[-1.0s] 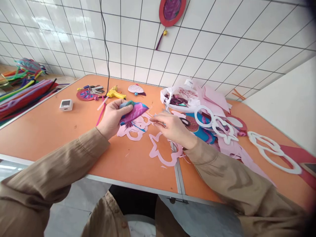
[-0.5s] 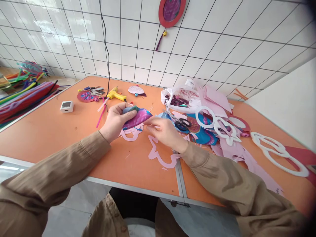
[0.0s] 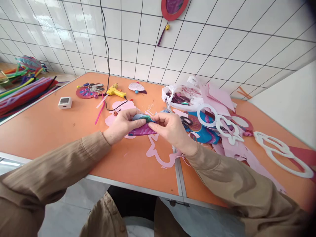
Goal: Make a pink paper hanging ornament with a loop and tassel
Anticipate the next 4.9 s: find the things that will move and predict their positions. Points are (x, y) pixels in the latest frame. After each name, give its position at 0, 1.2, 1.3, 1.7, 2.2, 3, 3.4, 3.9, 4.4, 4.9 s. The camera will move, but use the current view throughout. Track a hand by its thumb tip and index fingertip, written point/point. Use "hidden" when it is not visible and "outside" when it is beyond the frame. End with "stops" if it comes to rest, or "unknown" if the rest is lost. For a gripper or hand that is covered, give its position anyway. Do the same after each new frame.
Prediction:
blue and purple floral fabric piece: (143, 125) (151, 122) (151, 122) (149, 122) (148, 123) (146, 118) (146, 117) (151, 119) (155, 117) (149, 130)
left hand: (152, 121)/(144, 121) (153, 126)/(145, 118) (153, 124)/(145, 121) (151, 121)/(143, 124) (151, 121)/(142, 126) (145, 117)/(144, 117) (148, 117)/(148, 118) (140, 124)/(157, 123) (138, 116)/(143, 105) (156, 130)/(148, 130)
right hand: (146, 124)/(149, 126) (149, 117)/(157, 124) (150, 116)/(158, 123) (151, 118)/(157, 125) (150, 117)/(157, 124) (151, 120)/(159, 124) (152, 120)/(153, 116) (155, 108)/(151, 117) (156, 115)/(158, 117) (149, 126)/(153, 128)

